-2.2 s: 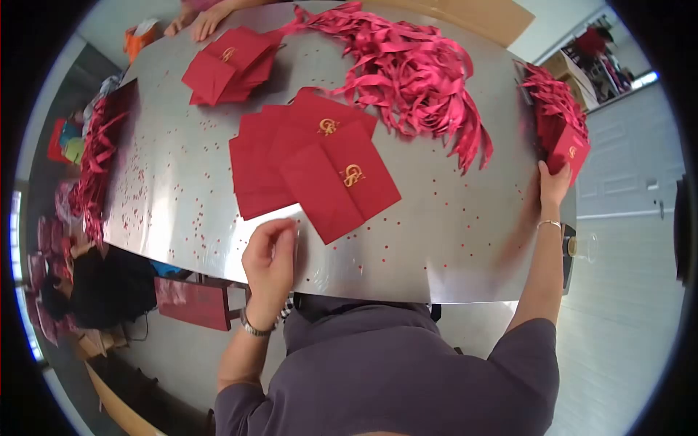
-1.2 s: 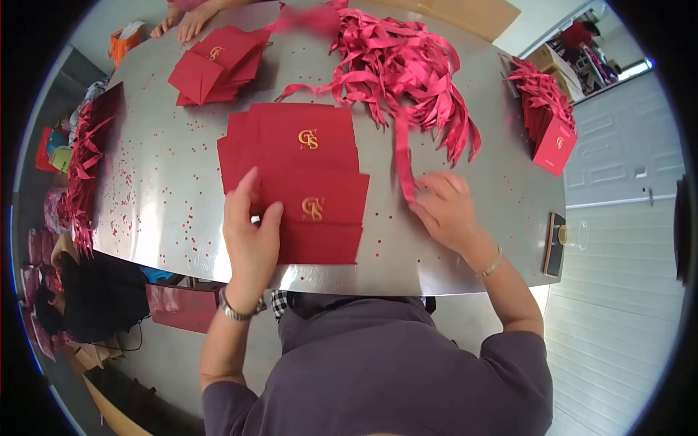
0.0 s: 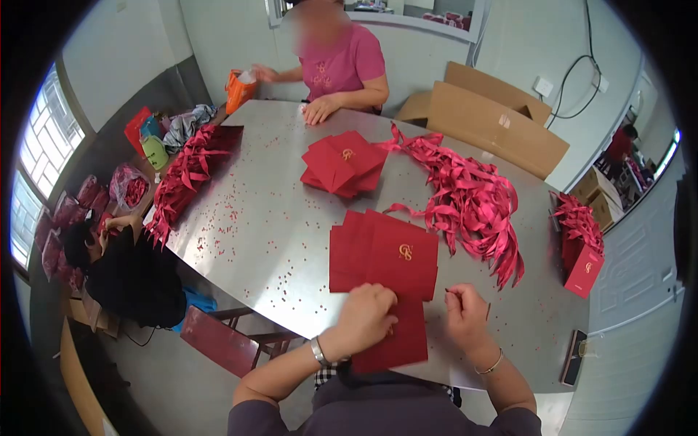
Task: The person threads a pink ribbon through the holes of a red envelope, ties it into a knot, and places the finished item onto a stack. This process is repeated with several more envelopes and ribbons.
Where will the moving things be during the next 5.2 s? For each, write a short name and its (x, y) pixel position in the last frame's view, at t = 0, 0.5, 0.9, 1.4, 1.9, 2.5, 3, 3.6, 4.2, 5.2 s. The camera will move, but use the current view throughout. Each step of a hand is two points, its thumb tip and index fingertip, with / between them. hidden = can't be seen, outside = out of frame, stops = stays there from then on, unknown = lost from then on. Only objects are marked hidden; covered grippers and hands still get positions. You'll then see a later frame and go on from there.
red paper gift bag with gold logo: (390, 332) (381, 345) (379, 344) (377, 340) (386, 349) (380, 348) (383, 339) (377, 339) (379, 344) (375, 339)
pink satin ribbon: (471, 307) (470, 344) (465, 343) (473, 345) (483, 344) (474, 345) (459, 338) (447, 333) (452, 325) (389, 312)
left hand: (393, 318)/(391, 304) (389, 320)/(387, 310) (387, 316)/(384, 310) (386, 313)/(383, 309) (394, 318)/(390, 309) (387, 316)/(380, 311) (383, 313)/(385, 309) (374, 316)/(378, 308) (378, 318)/(385, 309) (335, 280)/(337, 275)
right hand: (447, 296)/(451, 292) (399, 327)/(400, 321) (395, 324)/(396, 319) (395, 320)/(397, 316) (399, 320)/(402, 317) (394, 319)/(399, 316) (401, 315)/(402, 308) (387, 310)/(391, 305) (381, 310)/(386, 301) (385, 321)/(387, 299)

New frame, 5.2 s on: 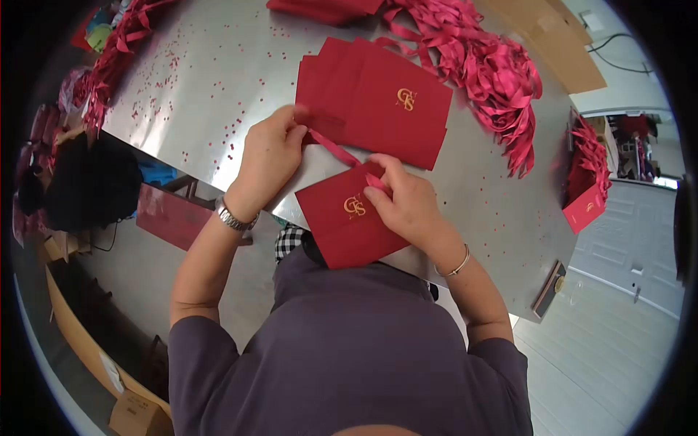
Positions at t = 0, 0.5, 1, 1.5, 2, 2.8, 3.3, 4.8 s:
red paper gift bag with gold logo: (351, 215) (356, 215) (358, 214) (354, 218) (336, 222) (337, 213) (336, 216) (344, 207)
pink satin ribbon: (374, 180) (398, 196) (419, 200) (388, 199) (359, 183) (358, 175) (349, 180) (329, 174)
left hand: (302, 128)/(304, 121) (316, 199)/(308, 187) (313, 201)/(304, 192) (306, 207)/(309, 198) (306, 209)/(310, 202) (304, 209)/(305, 198) (302, 200)/(310, 202) (324, 198)/(327, 176)
right hand: (368, 192)/(374, 161) (408, 214)/(403, 182) (485, 267)/(487, 229) (464, 218)/(449, 226) (326, 209)/(343, 216) (324, 211)/(332, 213) (312, 216)/(330, 220) (363, 237)/(365, 202)

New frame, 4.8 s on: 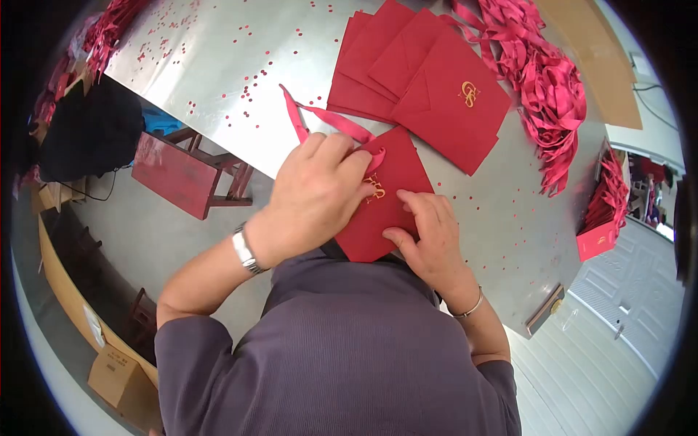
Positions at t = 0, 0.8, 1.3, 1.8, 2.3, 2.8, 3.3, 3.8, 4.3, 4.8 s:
red paper gift bag with gold logo: (377, 196) (369, 196) (379, 201) (375, 195) (452, 186) (392, 184) (372, 190) (371, 194) (370, 195) (370, 213)
pink satin ribbon: (369, 155) (353, 164) (355, 131) (348, 118) (399, 77) (356, 97) (357, 96) (352, 100) (355, 102) (362, 111)
pink satin ribbon: hidden hidden hidden hidden hidden (551, 157) (480, 213) (476, 209) (474, 207) (491, 215)
left hand: (356, 182)/(367, 158) (329, 99)/(331, 95) (346, 165)/(350, 145) (339, 154)/(340, 132) (376, 146)/(389, 134) (322, 144)/(329, 121) (366, 156)/(360, 138) (365, 159)/(370, 136) (359, 160)/(364, 141) (350, 167)/(367, 158)
right hand: (390, 232)/(401, 194) (390, 233)/(399, 198) (368, 409)/(345, 412) (386, 406)/(361, 408) (537, 165)/(539, 151) (544, 157)/(544, 154) (394, 156)/(404, 153) (384, 148)/(394, 152) (378, 152)/(389, 158) (374, 171)/(385, 151)

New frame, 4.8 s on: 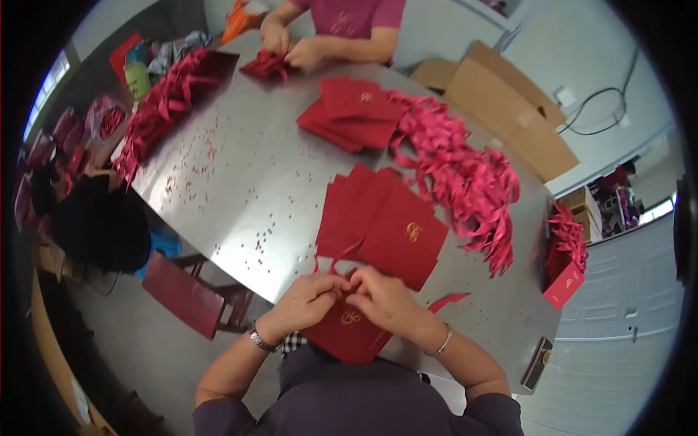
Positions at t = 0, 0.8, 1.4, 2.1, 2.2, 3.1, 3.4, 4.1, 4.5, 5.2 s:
red paper gift bag with gold logo: (351, 324) (354, 325) (359, 323) (369, 320) (368, 320) (351, 325) (354, 323) (349, 321) stops
pink satin ribbon: (338, 259) (342, 265) (307, 287) (322, 275) (322, 275) (317, 277) (319, 276) (315, 274) (312, 272) (310, 278)
pink satin ribbon: (433, 307) (371, 305) (387, 306) (417, 307) (415, 310) (363, 291) (369, 299) (359, 294) stops
left hand: (335, 296)/(345, 289) (311, 270)/(309, 267) (328, 323)/(324, 311) (333, 308)/(328, 302) (331, 310)/(330, 302) (325, 318)/(325, 308) (326, 316)/(325, 309) (325, 315)/(324, 306) (319, 315)/(319, 304) (320, 309)/(329, 304)
right hand: (350, 297)/(355, 284) (363, 317)/(358, 280) (393, 320)/(384, 283) (466, 353)/(468, 325) (455, 341)/(457, 323) (349, 323)/(353, 316) (346, 320)/(350, 317) (338, 315)/(349, 318) (333, 311)/(345, 316) (334, 319)/(345, 323)

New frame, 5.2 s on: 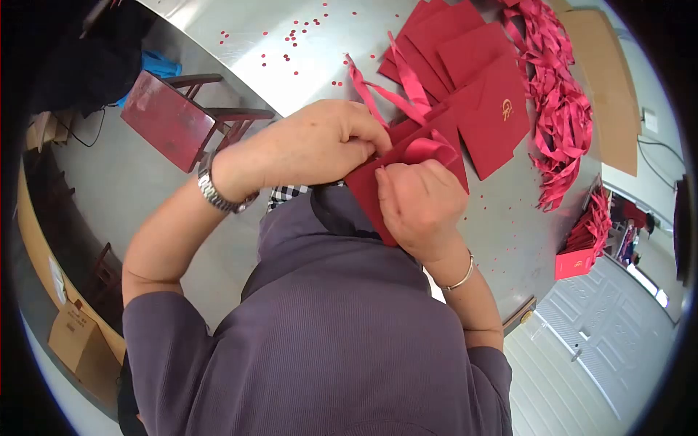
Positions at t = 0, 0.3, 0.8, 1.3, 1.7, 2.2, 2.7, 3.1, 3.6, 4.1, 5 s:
red paper gift bag with gold logo: (401, 177) (409, 174) (414, 176) (412, 163) (410, 161) (411, 159) (406, 151) (407, 141) (397, 165) (397, 177) (414, 166)
pink satin ribbon: (366, 96) (368, 97) (371, 92) (365, 83) (365, 87) (362, 85) (357, 80) (358, 69) (359, 83) (361, 102) (366, 78)
pink satin ribbon: (430, 147) (430, 149) (419, 183) (424, 202) (416, 202) (405, 174) (392, 173) (398, 178) (387, 187) (377, 165) (414, 176)
left hand: (367, 149)/(381, 146) (356, 164)/(368, 160) (358, 148)/(367, 146) (354, 136)/(366, 132) (350, 129)/(363, 125) (353, 135)/(365, 132) (348, 128)/(357, 124) (348, 115)/(357, 110) (348, 134)/(362, 131) (329, 99)/(343, 95) (362, 158)/(389, 141)
right hand: (379, 172)/(395, 183) (372, 177)/(393, 194) (415, 210)/(422, 190) (399, 217)/(435, 150) (398, 219)/(425, 148) (386, 177)/(400, 185) (380, 193)/(393, 186) (377, 201)/(395, 168) (380, 149)/(392, 147) (387, 163)/(394, 155) (419, 175)/(428, 171)

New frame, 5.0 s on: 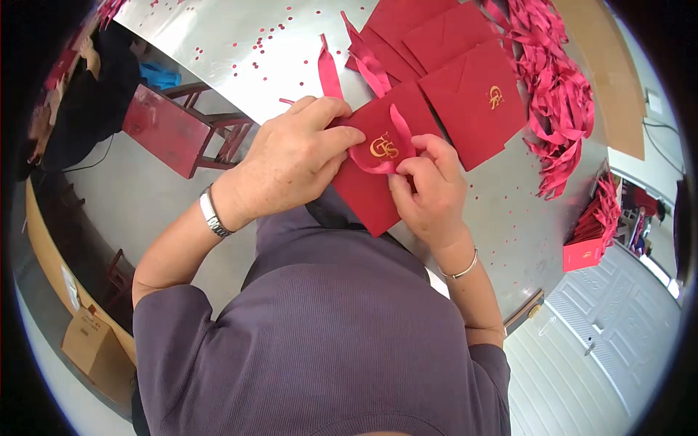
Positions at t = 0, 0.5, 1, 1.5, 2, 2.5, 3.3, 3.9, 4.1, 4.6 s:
red paper gift bag with gold logo: (386, 158) (385, 163) (385, 165) (388, 160) (385, 159) (383, 166) (423, 197) (588, 255) (579, 254) (585, 260)
pink satin ribbon: (329, 74) (330, 81) (331, 95) (344, 106) (333, 106) (325, 96) (429, 112) (616, 249) (604, 247) hidden
pink satin ribbon: (387, 168) (396, 176) (391, 168) (380, 148) (369, 129) (368, 130) (438, 157) (606, 254) (595, 253) hidden
left hand: (332, 154)/(356, 135) (323, 142)/(349, 124) (308, 124)/(316, 119) (341, 83)/(370, 69) (342, 44)/(344, 41) (340, 197)/(330, 200) (289, 184)/(299, 155) (322, 149)/(330, 135) (331, 144)/(338, 133) (350, 150)/(349, 149)
right hand: (395, 167)/(402, 162) (386, 161)/(410, 162) (378, 170)/(409, 174) (369, 167)/(409, 173) (372, 160)/(407, 171) (380, 160)/(407, 177) (477, 206)/(484, 184) (596, 276)/(599, 273) (579, 266)/(578, 280) (582, 254)/(589, 268)

